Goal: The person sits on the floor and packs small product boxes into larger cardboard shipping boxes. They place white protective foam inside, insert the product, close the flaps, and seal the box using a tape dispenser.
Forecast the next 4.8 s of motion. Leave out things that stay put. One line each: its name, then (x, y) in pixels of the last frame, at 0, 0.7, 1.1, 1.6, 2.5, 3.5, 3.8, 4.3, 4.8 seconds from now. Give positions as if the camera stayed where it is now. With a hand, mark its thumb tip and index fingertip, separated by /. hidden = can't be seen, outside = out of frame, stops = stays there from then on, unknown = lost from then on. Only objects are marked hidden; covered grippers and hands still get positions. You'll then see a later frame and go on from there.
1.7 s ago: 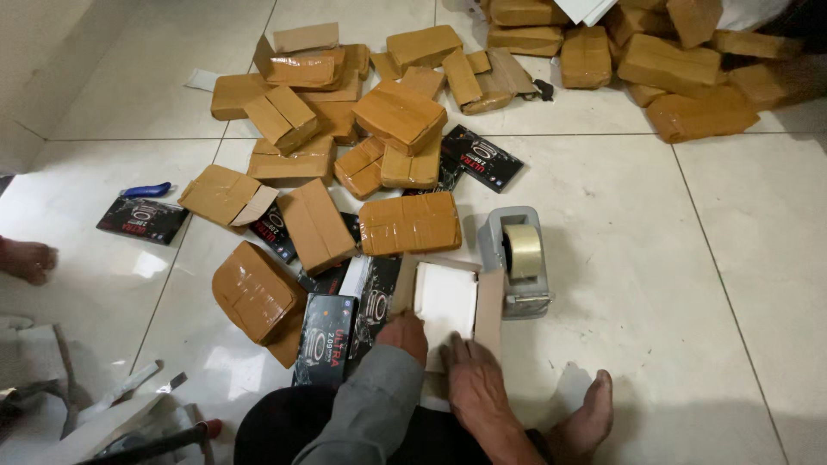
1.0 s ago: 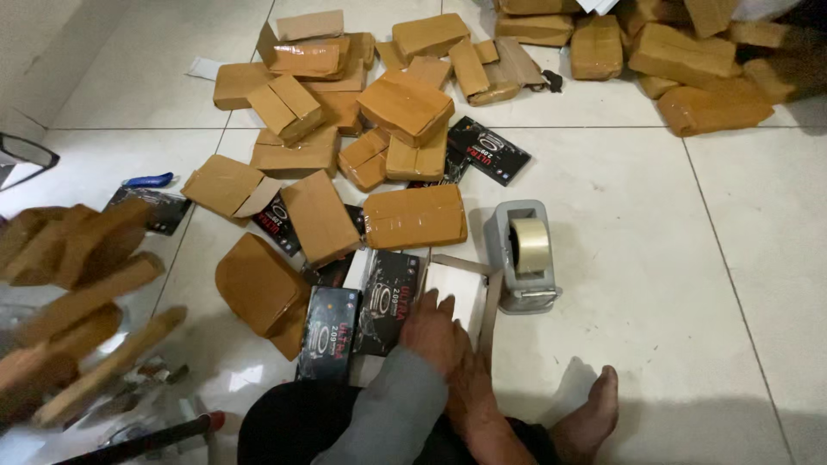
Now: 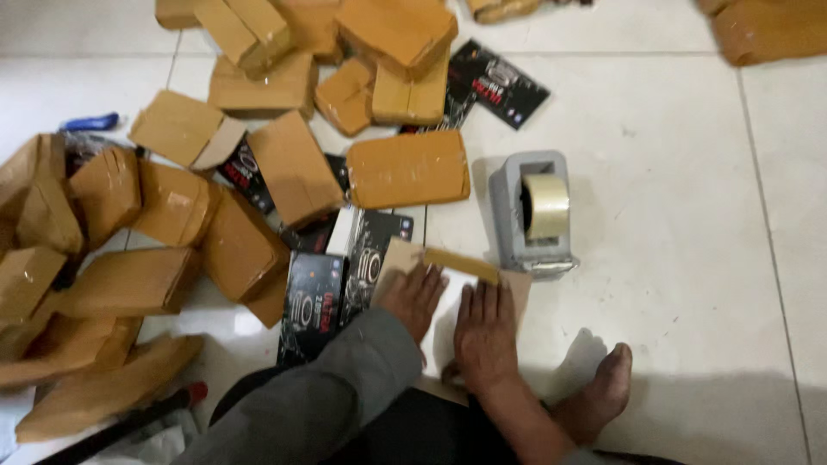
open brown cardboard shipping box: (450, 314) (444, 293) (444, 304) (442, 326) (439, 316) (441, 304) (437, 307) (429, 310) (440, 302)
white foam sheet: (448, 310) (442, 284) (443, 294) (442, 331) hidden hidden hidden hidden hidden
black Ultra smartwatch box: (375, 262) (375, 262) (375, 262) (382, 277) (442, 314) (453, 338) (445, 346) (447, 353) (453, 346)
left hand: (417, 358)/(444, 280) (428, 343)/(438, 270) (438, 317)/(436, 281) (383, 267)/(353, 253) (414, 283)/(409, 273) (450, 380)/(469, 290) (456, 360)/(465, 279) (457, 348)/(448, 262) (471, 334)/(447, 272)
right hand: (451, 358)/(473, 289) (453, 310)/(449, 276) (454, 342)/(451, 298) (470, 348)/(500, 325) (479, 347)/(490, 337) (479, 343)/(490, 313) (477, 343)/(486, 330) (476, 340)/(483, 343) (482, 328)/(491, 338)

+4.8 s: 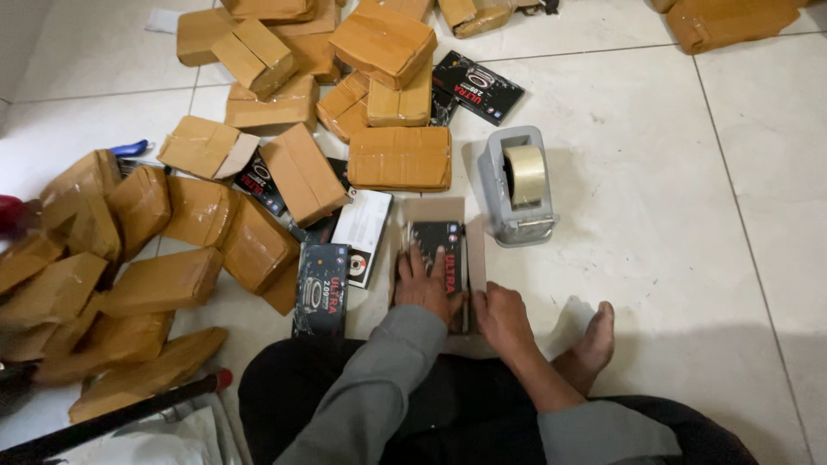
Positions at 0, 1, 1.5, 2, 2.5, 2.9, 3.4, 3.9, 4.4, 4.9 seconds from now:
open brown cardboard shipping box: (437, 271) (437, 261) (444, 259) (444, 263) (440, 264) (429, 263) (415, 267) (453, 320) (438, 298) (355, 244)
black Ultra smartwatch box: (437, 274) (430, 245) stops
left hand: (467, 297)/(441, 244) (422, 276)/(403, 243) (447, 285)/(424, 251) (436, 266)/(413, 242) (446, 262)/(417, 229) (458, 269)/(415, 237) (443, 261)/(400, 224) (424, 286)/(460, 285) (387, 266)/(422, 266) (296, 229)/(348, 212)
right hand: (476, 290)/(486, 300) (464, 282)/(466, 261) (458, 299)/(455, 258) (459, 301)/(452, 256) (460, 289)/(471, 253) (472, 278)/(464, 267) (479, 259)/(443, 260) (482, 230)/(500, 185) (384, 378)/(384, 303) (394, 360)/(390, 308)

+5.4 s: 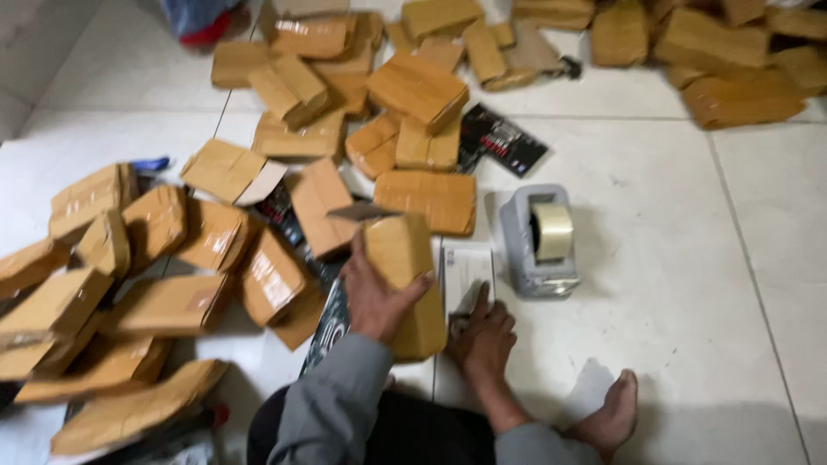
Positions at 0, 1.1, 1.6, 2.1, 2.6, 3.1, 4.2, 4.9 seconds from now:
open brown cardboard shipping box: (401, 284) (447, 288) (450, 278) (450, 278) (450, 278) (450, 278) (468, 296) (468, 292)
black Ultra smartwatch box with white back: (468, 287) (548, 294) (486, 322) (501, 318) (509, 329) (504, 338) (586, 331) (560, 328)
left hand: (426, 275)/(352, 226) (448, 279)/(404, 259) (480, 322)/(474, 299) (465, 301)/(471, 298) (487, 324)/(490, 329) (509, 358)/(497, 311) (458, 297)/(430, 267) (478, 331)/(420, 273)
right hand: (444, 333)/(488, 283) (622, 348)/(550, 287) (519, 336)/(521, 307) (549, 320)/(532, 309) (525, 328)/(536, 309) (514, 344)/(512, 312) (631, 326)/(576, 287) (605, 319)/(545, 297)

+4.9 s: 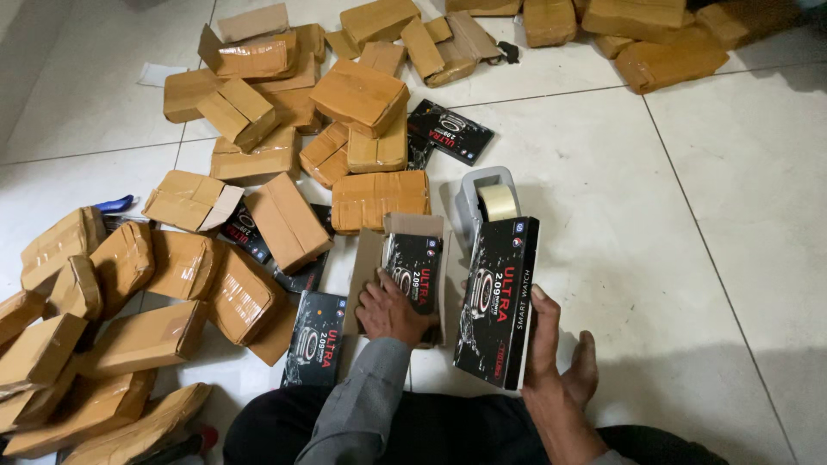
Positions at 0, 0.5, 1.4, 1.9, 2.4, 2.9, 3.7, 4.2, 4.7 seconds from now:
open brown cardboard shipping box: (403, 282) (382, 275) stops
black Ultra smartwatch box: (412, 284) (411, 287) (292, 328) stops
black Ultra smartwatch box with white back: (498, 304) (498, 306) (469, 318) (420, 295) (418, 304) (413, 305) (445, 333) (438, 317) (311, 277)
white tray with watch and orange strap: hidden hidden hidden (470, 312) (475, 304) (466, 301) (492, 341) (475, 319) (511, 293)
left hand: (438, 321)/(377, 273) (403, 290)/(389, 278) (482, 353)/(449, 282) (398, 317)/(417, 308) (422, 322)/(431, 304) (438, 332)/(437, 313) (462, 363)/(465, 347) (456, 340)/(443, 292) (350, 288)/(292, 267)
right hand: (537, 289)/(485, 278) (540, 288)/(484, 272) (492, 310)/(470, 288) (516, 297)/(484, 289) (514, 288)/(495, 278) (477, 310)/(482, 278) (484, 290)/(500, 284) (478, 307)/(480, 290) (539, 295)/(530, 278)

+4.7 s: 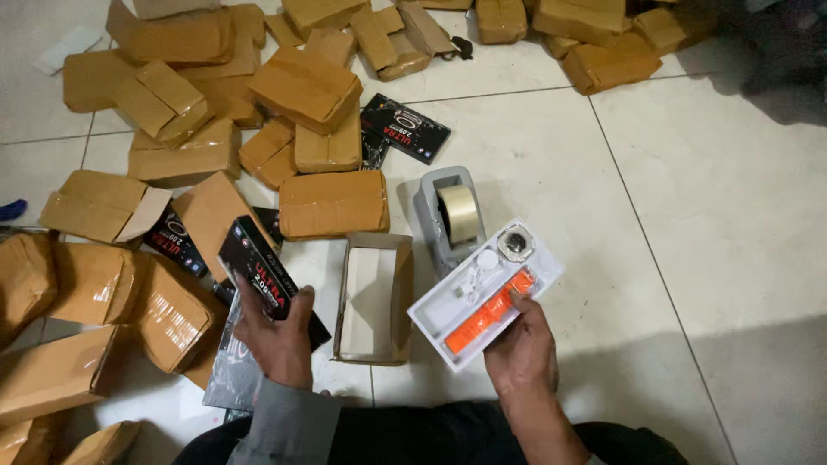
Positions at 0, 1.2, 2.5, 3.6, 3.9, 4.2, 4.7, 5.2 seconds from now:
open brown cardboard shipping box: (375, 297) (375, 297) (375, 297) (375, 297) (375, 297) (382, 296) (354, 304) (381, 290)
black Ultra smartwatch box with white back: (271, 284) (344, 271) (374, 305) (422, 300) (443, 306) (367, 291) (354, 294) (417, 310)
white tray with watch and orange strap: (485, 294) (439, 287) (434, 308) hidden hidden hidden hidden hidden
left hand: (316, 296)/(249, 274) (390, 314)/(331, 264) (366, 331)/(372, 273) (440, 368)/(406, 277) (439, 346)/(402, 286) (352, 304)/(353, 293) (335, 306)/(328, 299) (392, 313)/(402, 309)
right hand: (513, 296)/(503, 278) (451, 313)/(449, 305) (463, 306)/(454, 302) (442, 329)/(420, 313) (456, 311)/(446, 300) (412, 336)/(408, 318) (406, 344)/(418, 323) (411, 345)/(415, 334)

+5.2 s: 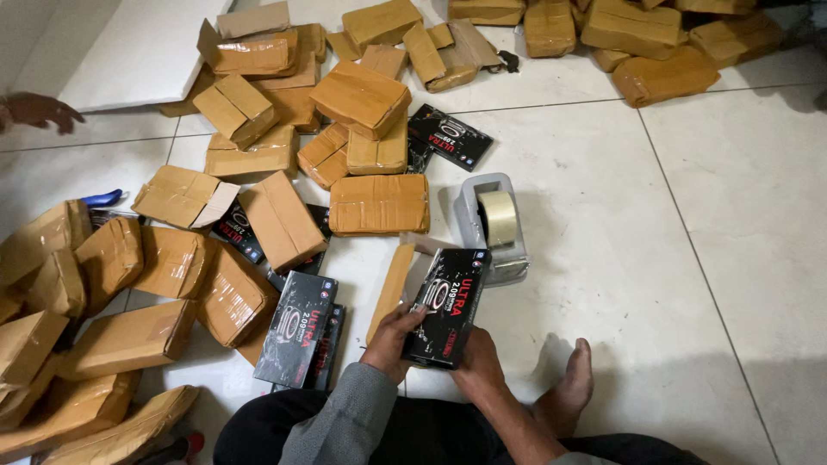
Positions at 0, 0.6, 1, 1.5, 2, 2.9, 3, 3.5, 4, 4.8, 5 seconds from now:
open brown cardboard shipping box: (411, 287) (417, 295) (421, 310) (420, 295) (417, 300) (421, 310) (421, 310) (421, 310) (426, 322) (422, 324) (415, 333)
black Ultra smartwatch box with white back: (446, 307) (424, 302) (428, 307) (426, 299) (415, 305) (418, 303) (419, 313) (424, 319) (420, 325) (408, 335) (404, 342)
left hand: (421, 309)/(431, 306) (407, 311)/(393, 308) (420, 360)/(371, 314) (452, 333)/(397, 282) (443, 340)/(384, 291) (417, 358)/(415, 283) (416, 363)/(415, 284) (416, 316)/(420, 288) (416, 264)/(418, 255) (415, 284)/(424, 265) (406, 286)/(415, 275)
right hand: (438, 341)/(443, 331) (465, 331)/(471, 290) (465, 329)/(473, 293) (460, 334)/(474, 282) (462, 334)/(483, 285) (431, 327)/(432, 295) (434, 326)/(434, 293) (436, 326)/(436, 292) (433, 323)/(426, 294) (432, 328)/(430, 306) (428, 339)/(425, 315)

